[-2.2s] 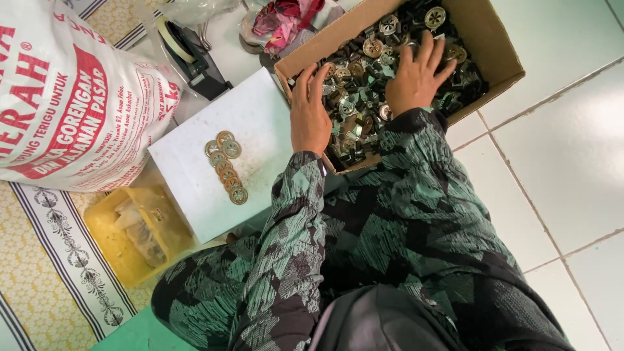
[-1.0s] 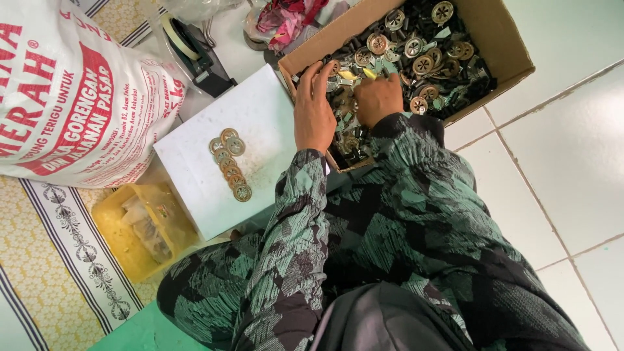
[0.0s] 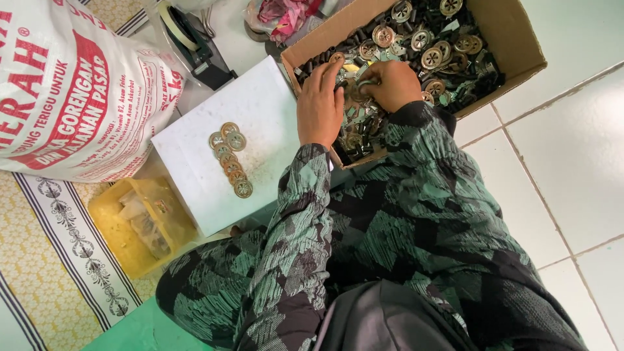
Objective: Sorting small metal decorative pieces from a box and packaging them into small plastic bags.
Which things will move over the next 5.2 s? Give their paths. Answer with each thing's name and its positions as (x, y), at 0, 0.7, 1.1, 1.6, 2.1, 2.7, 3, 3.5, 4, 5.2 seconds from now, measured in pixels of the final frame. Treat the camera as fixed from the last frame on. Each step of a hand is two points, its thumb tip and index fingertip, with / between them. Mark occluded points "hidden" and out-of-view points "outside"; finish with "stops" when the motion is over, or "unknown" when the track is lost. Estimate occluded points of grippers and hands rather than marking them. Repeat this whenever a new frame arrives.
round silver metal ornament: hidden (350, 80) (331, 112) (226, 157) (249, 151) (250, 147) (251, 145) (246, 148) hidden (240, 151)
round silver metal ornament: (366, 84) (368, 65) (379, 54) (267, 161) (264, 161) (257, 163) (255, 164) (253, 165) hidden (245, 161)
left hand: (339, 91)/(340, 60) (343, 86)/(343, 79) (313, 130)/(318, 119) (202, 174)/(194, 166) (225, 167)/(222, 159) (224, 169)/(220, 162) (227, 168)/(224, 163) (224, 168)/(219, 162) (254, 146)/(243, 127) (357, 71)/(361, 71)
right hand: (367, 91)/(364, 82) (374, 66)/(370, 59) (386, 58)/(384, 52) (256, 172)/(248, 162) (252, 173)/(249, 166) (244, 182)/(236, 168) (239, 183)/(235, 169) (236, 185)/(232, 168) (357, 68)/(353, 52) (385, 86)/(378, 76)

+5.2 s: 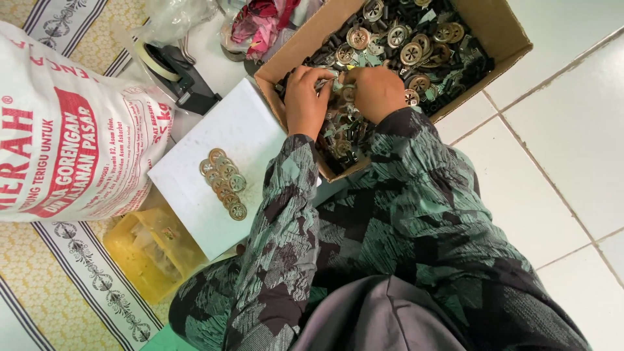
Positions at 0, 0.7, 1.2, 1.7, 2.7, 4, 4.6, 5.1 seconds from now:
round silver metal ornament: hidden (349, 54) (335, 74) (297, 114) (230, 210) (222, 206) stops
left hand: (327, 80)/(330, 80) (318, 73)/(323, 65) (321, 78)/(308, 52) (284, 120)/(282, 105) (209, 203)/(210, 198) (198, 196)/(197, 193) (322, 131)/(314, 103) (312, 130)/(301, 98)
right hand: (358, 90)/(350, 81) (356, 55)/(356, 51) (341, 76)/(343, 64) (310, 114)/(308, 109) (231, 207)/(229, 202) (233, 205)/(227, 196) (398, 46)/(412, 14) (331, 112)/(339, 57)

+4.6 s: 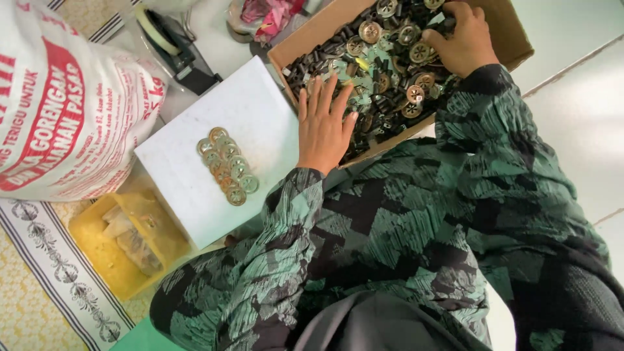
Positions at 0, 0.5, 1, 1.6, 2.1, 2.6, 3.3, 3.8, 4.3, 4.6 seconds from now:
left hand: (355, 113)/(349, 84) (344, 112)/(337, 78) (339, 105)/(329, 73) (334, 106)/(321, 72) (327, 81)/(288, 68) (404, 114)/(401, 84) (349, 80)/(360, 51) (339, 152)/(366, 121) (341, 80)/(347, 65) (337, 118)/(325, 110)
right hand: (430, 35)/(447, 5) (354, 100)/(366, 44) (370, 33)/outside (351, 107)/(345, 97) (401, 79)/(426, 39) (425, 59)/(426, 37) (456, 49)/(465, 21) (460, 40)/(466, 16) (458, 44)/(467, 26) (458, 44)/(467, 28)

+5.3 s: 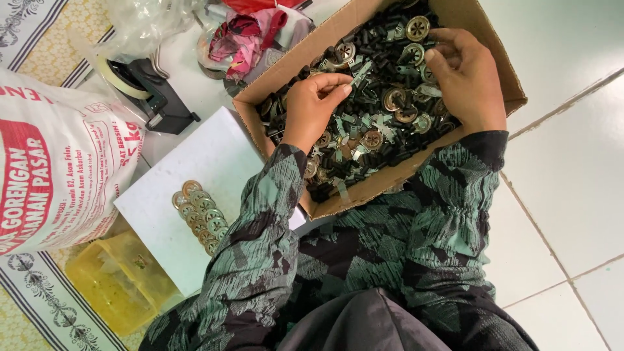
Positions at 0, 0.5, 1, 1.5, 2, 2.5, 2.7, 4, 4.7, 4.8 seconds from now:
small silver metal clip: (360, 73) (360, 78) (344, 98) hidden hidden hidden hidden hidden hidden hidden
small silver metal clip: (427, 55) (386, 56) (370, 76) hidden hidden hidden hidden hidden hidden hidden
left hand: (346, 91)/(349, 82) (360, 94)/(358, 67) (349, 116)/(348, 87) (326, 149)/(327, 138) (307, 142)/(318, 115) (318, 144)/(319, 116) (323, 134)/(333, 99) (300, 171)/(303, 167) (312, 198)/(316, 195) (310, 199)/(314, 196)
right hand: (431, 57)/(433, 36) (387, 63)/(378, 54) (384, 80)/(377, 72) (389, 82)/(385, 49) (413, 84)/(420, 45) (402, 103)/(388, 77) (398, 101)/(379, 59) (392, 80)/(390, 70) (377, 102)/(379, 42) (372, 112)/(353, 68)

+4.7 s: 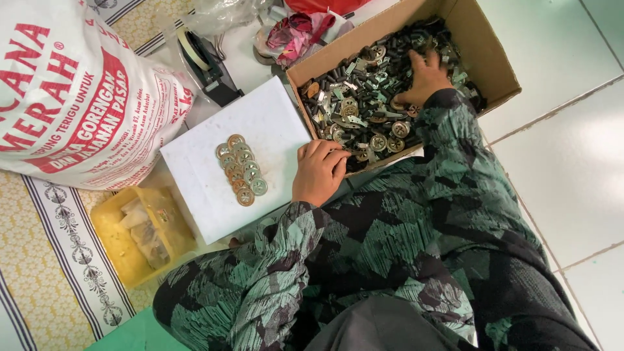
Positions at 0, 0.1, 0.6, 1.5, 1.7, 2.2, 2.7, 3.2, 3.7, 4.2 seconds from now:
round bronze metal ornament: hidden hidden hidden hidden hidden (389, 85) (334, 114) (269, 149) (265, 206) (266, 206)
round silver metal ornament: hidden hidden hidden hidden hidden hidden (435, 76) (388, 67) (279, 196) (281, 194)
left hand: (342, 158)/(346, 155) (341, 157)/(345, 156) (338, 155)/(341, 155) (338, 153)/(342, 153) (338, 154)/(343, 153) (386, 87)/(373, 69) (358, 102)/(357, 98) (263, 159)/(259, 149) (252, 216)/(249, 206) (252, 217)/(247, 208)
right hand: (401, 101)/(410, 51) (396, 108)/(385, 68) (414, 74)/(414, 58) (427, 67)/(419, 65) (403, 79)/(417, 61) (405, 76)/(398, 72) (442, 80)/(436, 63) (391, 76)/(387, 62) (271, 205)/(266, 197) (271, 202)/(266, 197)

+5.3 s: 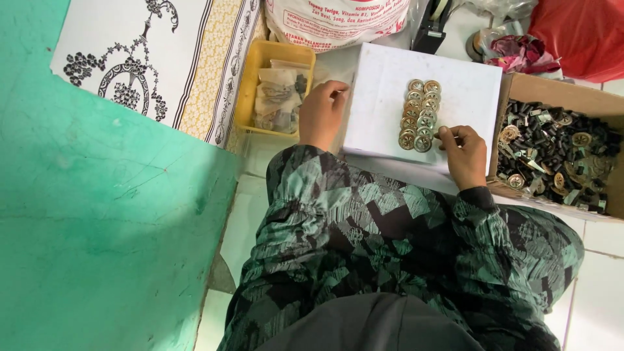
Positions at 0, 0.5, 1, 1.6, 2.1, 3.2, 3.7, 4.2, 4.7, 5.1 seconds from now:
clear plastic bag: hidden hidden hidden (327, 91) (329, 88) (384, 98) (405, 213) (453, 253) (465, 235) (473, 232)
left hand: (343, 93)/(346, 90) (331, 134)/(330, 138) (332, 127)/(331, 141) (338, 121)/(327, 110) (341, 120)/(325, 100) (339, 103)/(346, 95) (397, 184)/(399, 173) (405, 185)/(410, 178) (385, 204)/(386, 191) (393, 199)/(391, 194)
right hand: (444, 130)/(440, 139) (342, 141)/(337, 126) (339, 119)/(331, 108) (324, 86)/(328, 63) (330, 79)/(332, 70) (406, 93)/(404, 77) (430, 246)/(427, 222) (499, 296)/(499, 291) (561, 259)/(548, 258) (572, 254)/(557, 259)

